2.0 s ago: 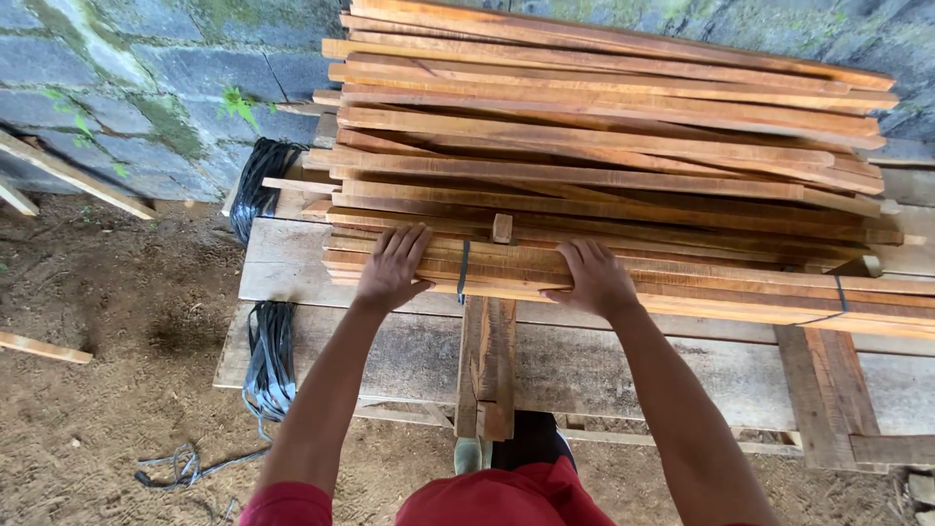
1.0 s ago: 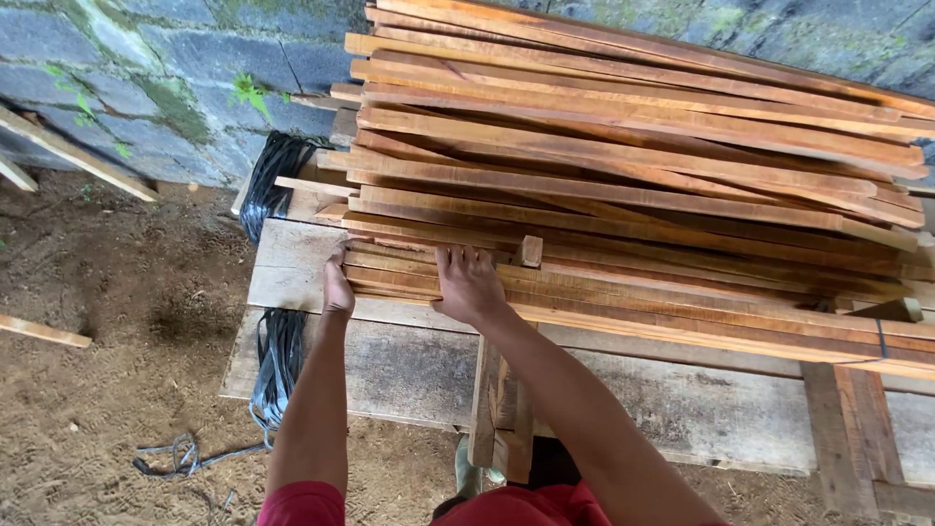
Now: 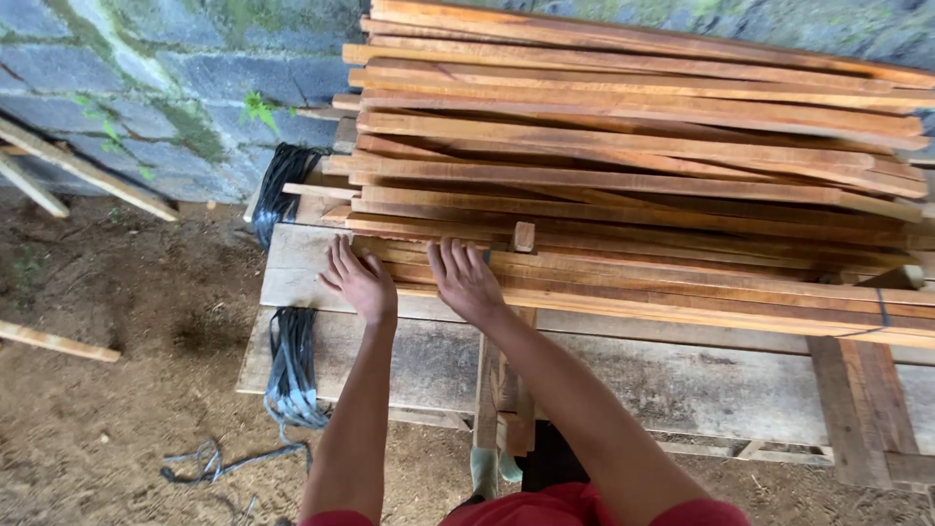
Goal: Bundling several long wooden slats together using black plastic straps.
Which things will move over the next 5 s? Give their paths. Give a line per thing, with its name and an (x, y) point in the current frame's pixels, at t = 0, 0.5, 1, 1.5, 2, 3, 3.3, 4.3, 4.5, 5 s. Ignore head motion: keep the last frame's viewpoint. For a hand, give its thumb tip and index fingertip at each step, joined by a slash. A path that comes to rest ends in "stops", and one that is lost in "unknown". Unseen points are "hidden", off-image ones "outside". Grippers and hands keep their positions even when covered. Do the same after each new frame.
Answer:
strapped bundle of orange wooden slats: (679, 294) (692, 300) (676, 290) (661, 288) (677, 306) (671, 335) (669, 325) stops
left hand: (365, 252)/(347, 236) (551, 321)/(566, 275) (598, 319)/(614, 257) (650, 309)/(651, 263) (648, 327)/(647, 284) (669, 322)/(640, 292) (650, 304)/(641, 276) (552, 302)/(528, 275) (553, 302)/(526, 276) (604, 364)/(624, 301)
right hand: (444, 271)/(435, 241) (638, 303)/(625, 270) (698, 316)/(706, 270) (741, 322)/(761, 272) (742, 338)/(765, 290) (737, 338)/(745, 303) (731, 331)/(752, 287) (804, 334)/(826, 300) (800, 345)/(831, 305) (785, 382)/(809, 312)

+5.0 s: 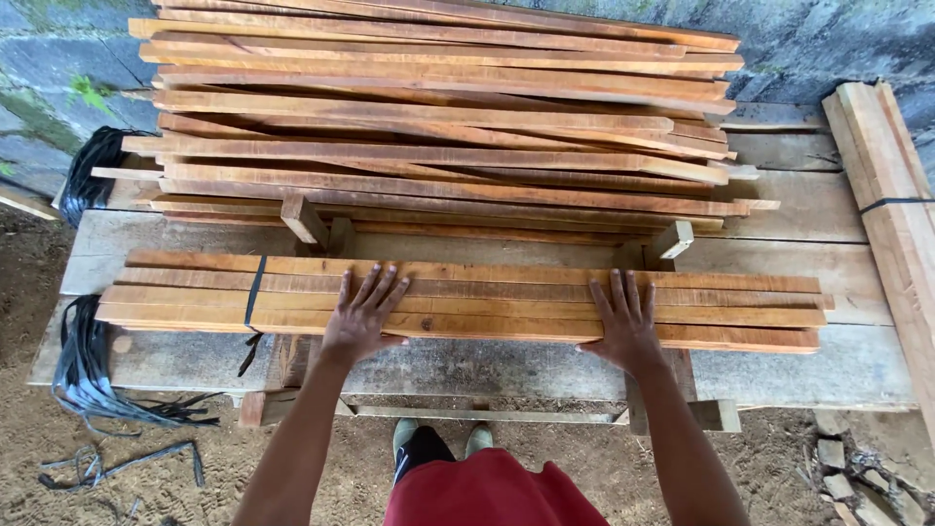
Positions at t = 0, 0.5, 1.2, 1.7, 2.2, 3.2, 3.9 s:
strapped bundle of orange wooden slats: (462, 301) (458, 287) (465, 285) (462, 282) (468, 261) (456, 258) (455, 256)
left hand: (406, 341)/(411, 278) (405, 322)/(412, 261) (413, 307)/(444, 264) (414, 315)/(445, 258) (424, 276)/(430, 231) (445, 281)/(446, 236) (456, 280)/(443, 233)
right hand: (584, 347)/(590, 280) (580, 333)/(586, 265) (557, 324)/(549, 271) (570, 323)/(551, 270) (562, 288)/(560, 242) (550, 288)/(559, 237) (560, 286)/(558, 243)

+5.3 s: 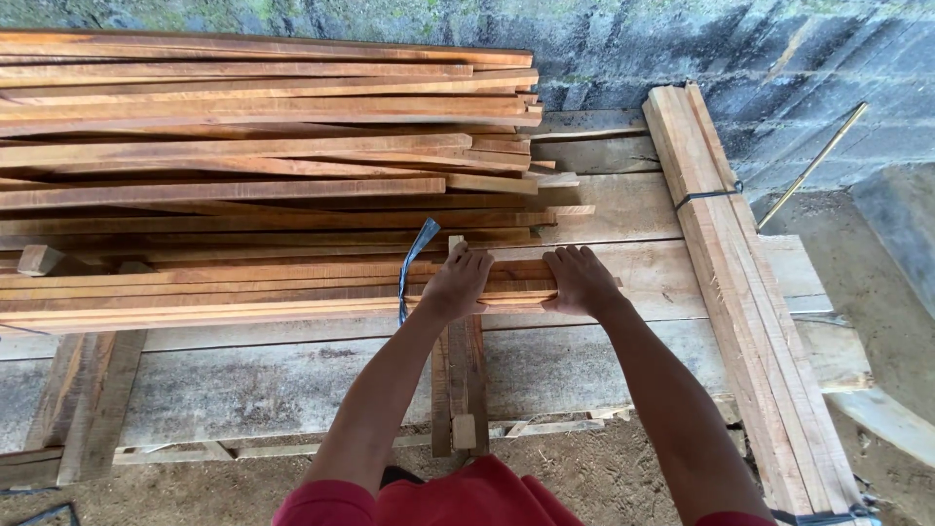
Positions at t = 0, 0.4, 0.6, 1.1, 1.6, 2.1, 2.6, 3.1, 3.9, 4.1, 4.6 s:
strapped bundle of orange wooden slats: (226, 294) (224, 294) (217, 302) (226, 294) (249, 289) (235, 292) (223, 291) (225, 289) (136, 311) (226, 305) (198, 305)
left hand: (481, 304)/(487, 260) (480, 303)/(488, 258) (480, 306)/(493, 251) (363, 311)/(378, 275) (224, 322)/(225, 261) (212, 320)/(205, 274) (209, 320)/(202, 268) (215, 312)/(214, 262) outside (29, 340)/(8, 276) (16, 337)/(15, 282)
right hand: (544, 307)/(547, 262) (542, 310)/(546, 252) (538, 309)/(544, 244) (399, 310)/(413, 251) (340, 310)/(351, 259) (328, 316)/(348, 266) (334, 313)/(341, 262) (329, 274)/(365, 265) (86, 340)/(70, 264) (91, 340)/(82, 264) (153, 330)/(168, 276)

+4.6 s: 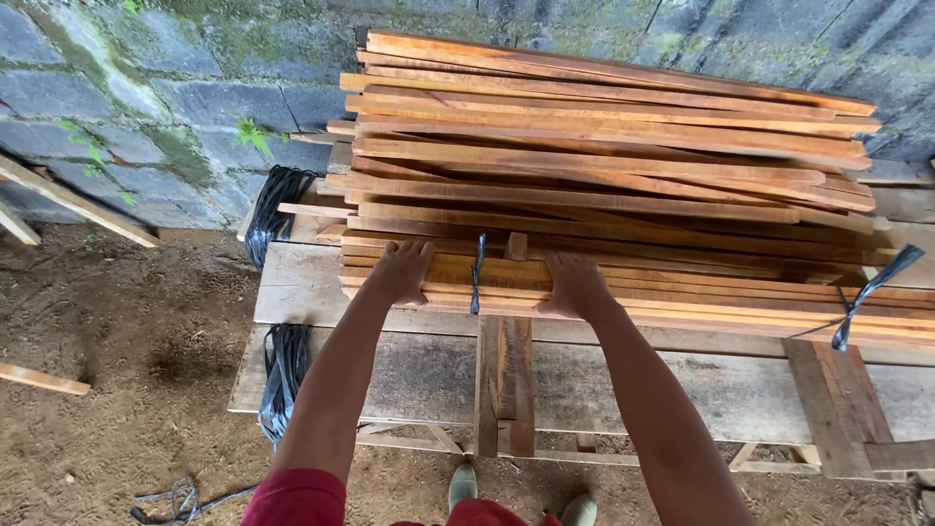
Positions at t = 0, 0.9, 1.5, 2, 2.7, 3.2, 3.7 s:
strapped bundle of orange wooden slats: (672, 300) (672, 300) (664, 297) (673, 294) (658, 288) (654, 290) (656, 315)
left hand: (421, 305)/(427, 256) (420, 299)/(428, 253) (433, 299)/(434, 252) (520, 237)/(527, 218) (596, 309)/(614, 253) (589, 310)/(588, 263) (593, 332)/(587, 276)
right hand: (539, 314)/(549, 265) (539, 310)/(544, 260) (531, 307)/(543, 263) (535, 304)/(540, 261) (723, 318)/(726, 265) (718, 318)/(729, 270) (724, 341)/(740, 297)

